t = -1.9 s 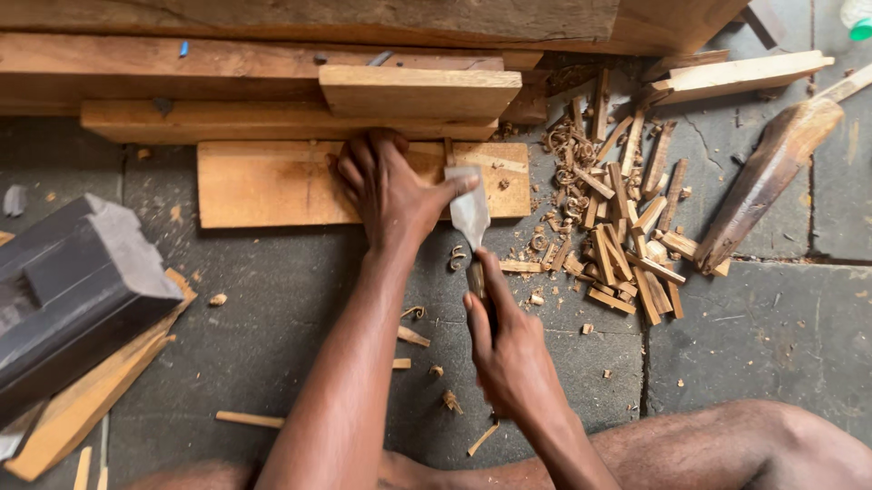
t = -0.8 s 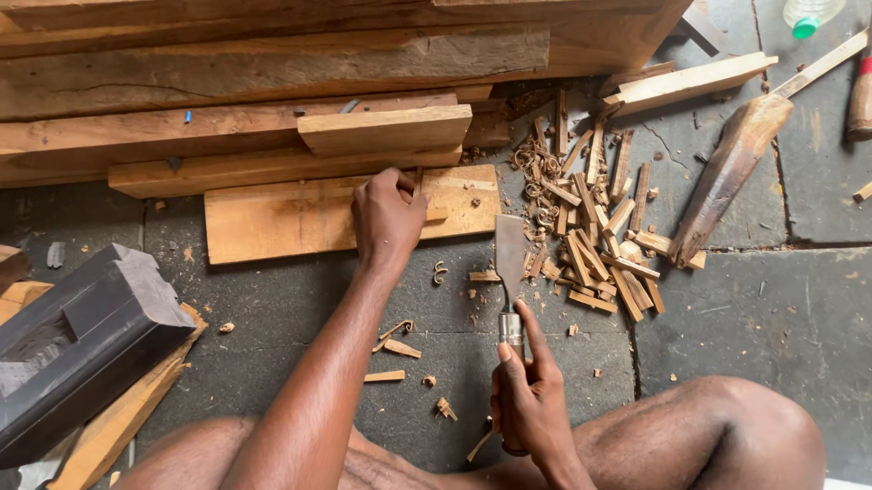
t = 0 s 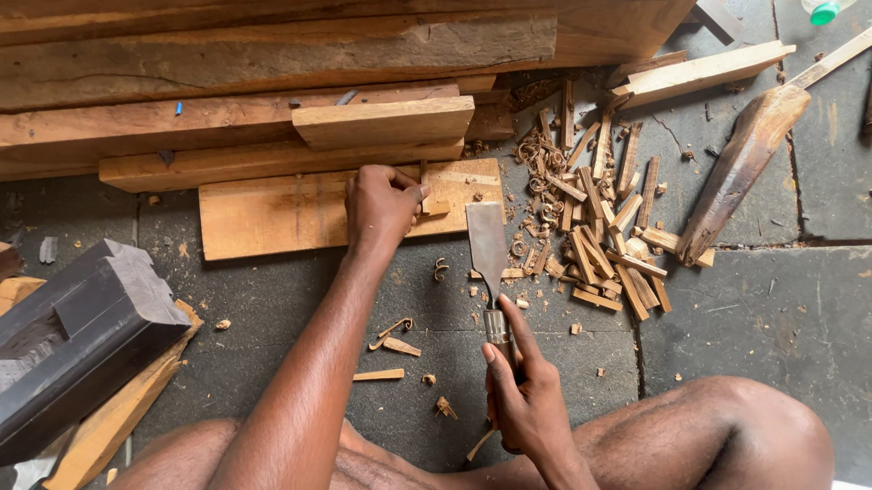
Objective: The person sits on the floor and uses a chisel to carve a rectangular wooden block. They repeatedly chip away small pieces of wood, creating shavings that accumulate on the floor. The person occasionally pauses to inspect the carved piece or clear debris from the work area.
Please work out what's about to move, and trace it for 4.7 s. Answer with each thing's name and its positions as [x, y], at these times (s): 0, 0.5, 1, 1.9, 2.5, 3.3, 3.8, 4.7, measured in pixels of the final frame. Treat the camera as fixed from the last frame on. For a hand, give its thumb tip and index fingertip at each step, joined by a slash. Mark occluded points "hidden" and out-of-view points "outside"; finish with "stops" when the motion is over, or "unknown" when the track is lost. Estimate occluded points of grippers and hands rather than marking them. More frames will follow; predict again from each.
wide-bladed chisel with wooden handle: [495, 318] [485, 307] [476, 308] [470, 307] [457, 265] [497, 320] [475, 307] [471, 301]
left hand: [421, 189]/[416, 196] [433, 187]/[417, 201] [434, 190]/[416, 203] [454, 228]/[377, 186] [444, 187]/[394, 184] [389, 222]/[430, 179] [440, 227]/[423, 186] [452, 231]/[395, 179]
right hand: [488, 352]/[506, 294] [477, 344]/[496, 283] [470, 340]/[484, 282] [462, 332]/[473, 277] [447, 279]/[462, 236] [492, 345]/[506, 292] [464, 334]/[477, 278] [465, 324]/[479, 272]

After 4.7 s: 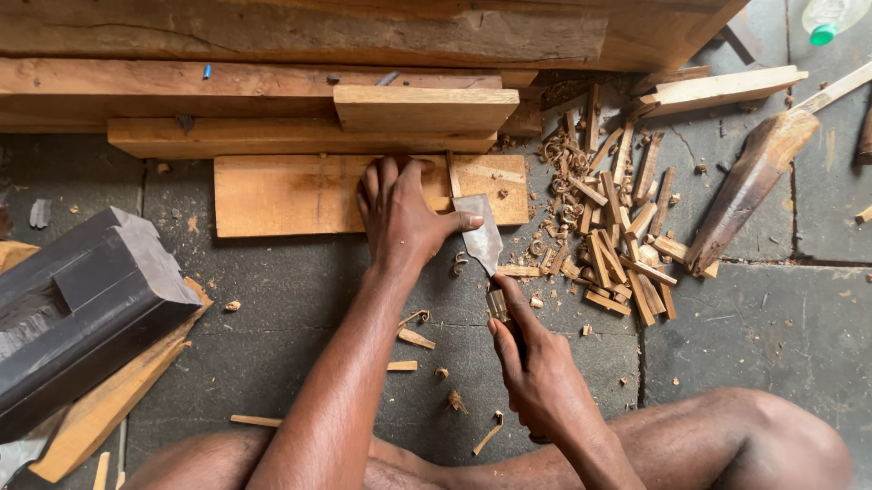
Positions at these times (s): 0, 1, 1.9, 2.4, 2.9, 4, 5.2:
wide-bladed chisel with wooden handle: [497, 301] [468, 258] [545, 287] [533, 259] [524, 304] [540, 297] [533, 300]
small thin wooden strip: [452, 176] hidden [457, 163] [443, 201] [462, 184] [459, 172] [460, 172]
left hand: [479, 228]/[422, 170] [460, 171]/[417, 167] [467, 168]/[449, 169] [453, 203]/[419, 175] [473, 184]/[454, 171] [455, 207]/[464, 155] [468, 205]/[464, 156]
right hand: [492, 324]/[505, 272] [456, 269]/[473, 222] [546, 290]/[561, 254] [550, 272]/[571, 229] [524, 330]/[536, 282] [535, 320]/[550, 273] [526, 323]/[542, 272]

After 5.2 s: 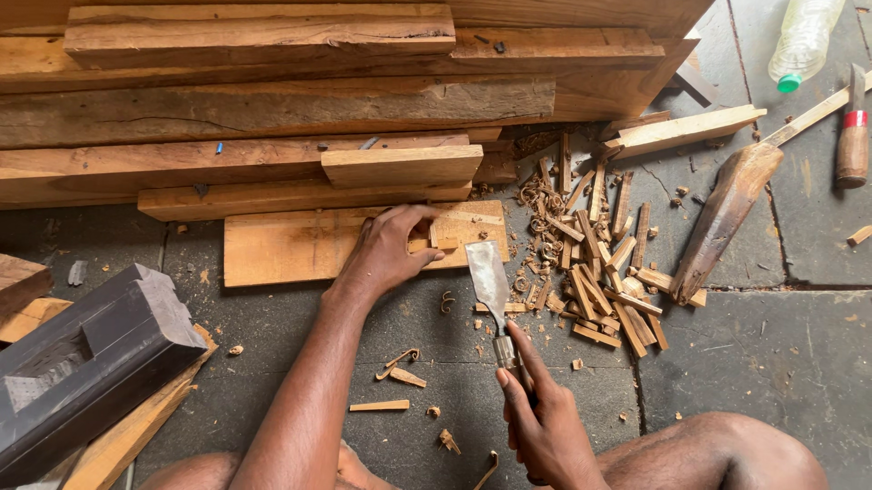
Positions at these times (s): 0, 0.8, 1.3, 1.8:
wide-bladed chisel with wooden handle: [504, 348] [481, 339] [477, 341] [463, 340]
left hand: [441, 260]/[435, 215] [413, 251]/[430, 223] [461, 276]/[409, 224] [453, 261]/[370, 210]
right hand: [497, 372]/[513, 321] [475, 362]/[487, 308] [469, 365]/[483, 312] [452, 358]/[469, 307]

